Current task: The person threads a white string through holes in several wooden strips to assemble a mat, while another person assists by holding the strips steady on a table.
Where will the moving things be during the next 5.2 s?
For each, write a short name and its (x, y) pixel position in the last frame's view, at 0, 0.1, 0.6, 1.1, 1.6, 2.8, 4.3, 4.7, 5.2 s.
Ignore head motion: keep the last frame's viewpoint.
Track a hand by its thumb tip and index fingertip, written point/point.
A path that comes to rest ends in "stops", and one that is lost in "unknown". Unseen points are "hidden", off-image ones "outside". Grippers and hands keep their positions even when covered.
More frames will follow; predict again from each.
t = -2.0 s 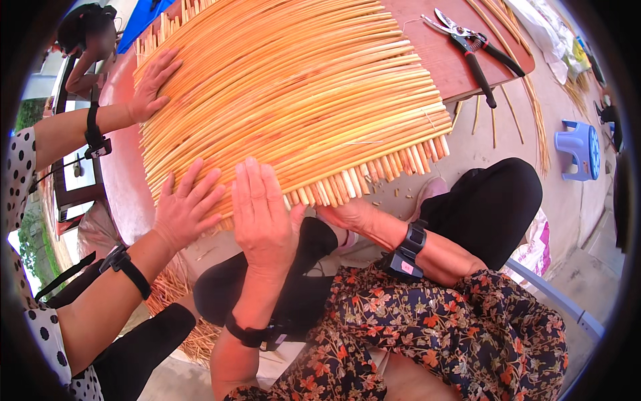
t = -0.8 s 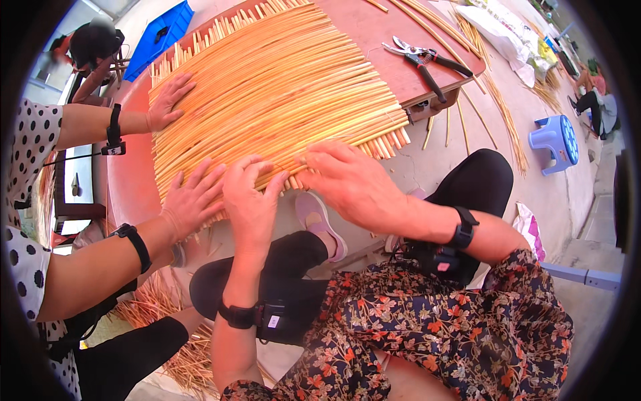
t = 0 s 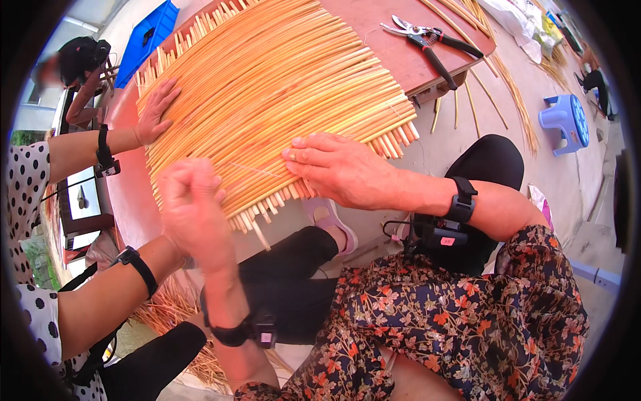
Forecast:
white string with needle: (252, 169) (251, 167) (274, 166) (299, 111) (251, 161) (274, 117) (253, 166) (245, 161) (241, 170)
left hand: (226, 159)/(222, 166) (208, 156)/(210, 165) (271, 163)/(263, 156) (264, 172)/(259, 176) (210, 174)/(214, 182) (238, 226)/(261, 216) (241, 148)/(247, 153) (232, 154)/(238, 155) (225, 162)/(231, 164)
right hand: (319, 183)/(298, 161) (318, 180)/(298, 163) (283, 167)/(285, 165) (349, 27)/(341, 35) (298, 116)/(301, 121) outside (270, 144)/(272, 146) (253, 166)/(253, 172) (254, 180)/(256, 184)

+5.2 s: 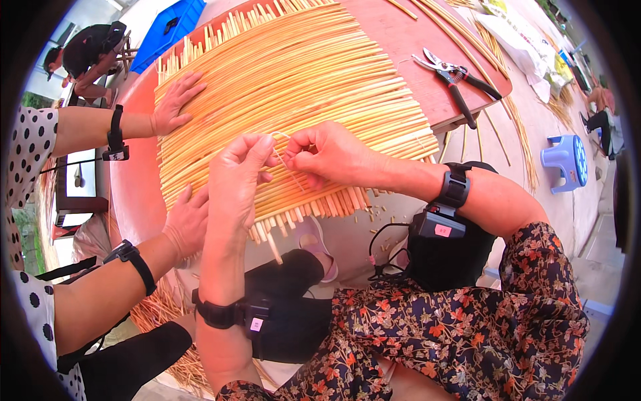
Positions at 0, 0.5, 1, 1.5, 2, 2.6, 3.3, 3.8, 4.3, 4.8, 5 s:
white string with needle: (281, 150) (280, 159) (288, 157) (286, 160) (284, 165) (283, 173) (296, 156) (341, 91) (280, 128) (277, 127) (274, 128)
left hand: (268, 139)/(271, 143) (267, 144)/(271, 149) (290, 172)/(291, 171) (290, 175)/(290, 178) (290, 175)/(292, 178) (285, 181)/(288, 184) (238, 152)/(235, 148) (272, 229)/(275, 232) (262, 233)/(282, 226) (269, 204)/(275, 197) (268, 205)/(274, 198)
right hand: (293, 162)/(292, 168) (292, 162)/(294, 167) (296, 159)/(299, 163) (296, 161)/(299, 165) (296, 168)/(297, 170) (302, 175)/(307, 178) (342, 67)/(340, 76) outside (299, 171)/(299, 165) (293, 178)/(288, 175) (290, 180)/(286, 177)

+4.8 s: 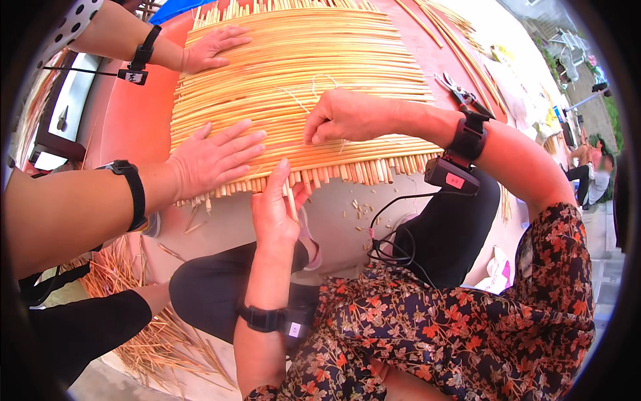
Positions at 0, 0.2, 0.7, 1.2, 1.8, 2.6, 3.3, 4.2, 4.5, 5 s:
white string with needle: (314, 92) (312, 91) (312, 84) (309, 81) (310, 84) (306, 91) (313, 115) (298, 122) (292, 114) (286, 125)
left hand: (284, 163)/(286, 162) (282, 164)/(285, 162) (281, 165)/(284, 164) (276, 169)/(281, 169) (279, 172)/(284, 169) (270, 169)/(288, 172) (268, 172)/(285, 174) (253, 180)/(273, 182) stops
right hand: (318, 141)/(311, 139) (316, 141)/(309, 140) (314, 136)/(307, 143) (303, 139)/(302, 143) (299, 141)/(303, 137) (289, 154)/(290, 149) (324, 228)/(320, 221) (282, 200)/(275, 200) (324, 189)/(317, 182) (361, 183)/(359, 179)

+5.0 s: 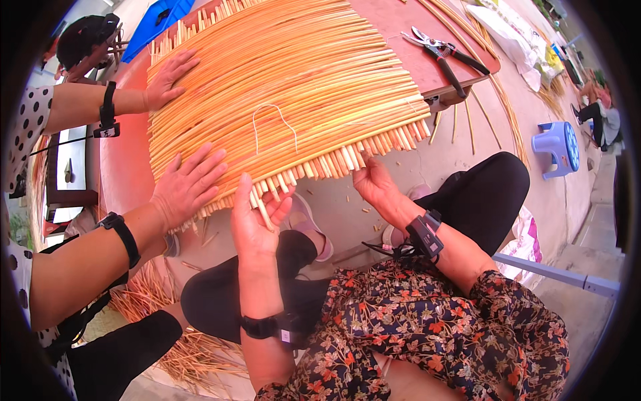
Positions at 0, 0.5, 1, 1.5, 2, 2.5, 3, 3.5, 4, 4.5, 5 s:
white string with needle: (272, 115) (278, 155) (289, 151) (286, 155) (285, 158) (283, 159) (281, 166) (287, 163) (288, 167) stops
left hand: (242, 175)/(267, 173) (244, 176)/(265, 173) (223, 193)/(238, 189) (223, 197)/(232, 192) (223, 199)/(233, 195) (214, 198)/(236, 196) (212, 203)/(233, 199) (215, 204)/(236, 199) (214, 206)/(235, 202) stops
right hand: (363, 153)/(360, 150) (354, 168)/(358, 167) (311, 187)/(310, 193) (274, 202)/(269, 190) (272, 202)/(263, 187) (274, 198)/(264, 190) (267, 198)/(255, 194) (266, 197)/(254, 197) (270, 210)/(264, 205) (273, 215)/(267, 208) (273, 218)/(266, 212)

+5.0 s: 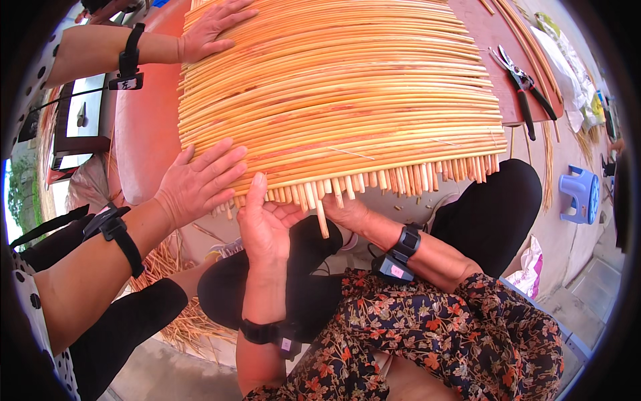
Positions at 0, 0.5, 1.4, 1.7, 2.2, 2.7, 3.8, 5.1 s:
white string with needle: (351, 152) (355, 144) (350, 137) (351, 139) (349, 146) (348, 146) (346, 148) (245, 140)
left hand: (257, 177)/(276, 174) (261, 173)/(279, 168) (272, 162)/(292, 162) (273, 165)/(290, 162) (271, 168)/(287, 164) (269, 170)/(286, 165) (266, 169)/(285, 168) (275, 153)/(292, 155)
right hand: (310, 190)/(304, 183) (325, 186)/(320, 177) (329, 170)/(312, 162) (324, 175)/(309, 169) (318, 185)/(304, 169) (315, 186)/(305, 169) (320, 187)/(306, 177) (248, 138)/(250, 128)

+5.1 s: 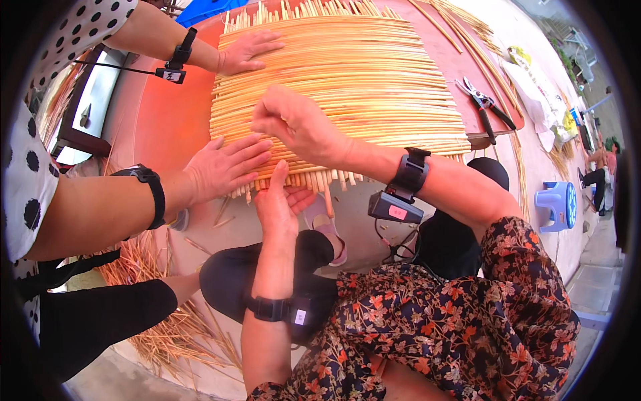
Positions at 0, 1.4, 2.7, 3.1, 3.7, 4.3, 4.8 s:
white string with needle: (264, 140) (262, 154) (310, 109) (305, 146) (282, 181) (294, 177) (297, 179)
left hand: (282, 162)/(293, 170) (225, 137)/(227, 142) (264, 165)/(259, 172) (238, 209)/(246, 215) (228, 186)/(239, 185) (241, 187)/(245, 182) (243, 191)/(248, 186)
right hand: (267, 139)/(270, 131) (305, 156)/(292, 139) (384, 19)/(379, 23) (360, 86)/(357, 92) (266, 175)/(264, 174) (275, 164)/(272, 168) (274, 169)/(277, 171)

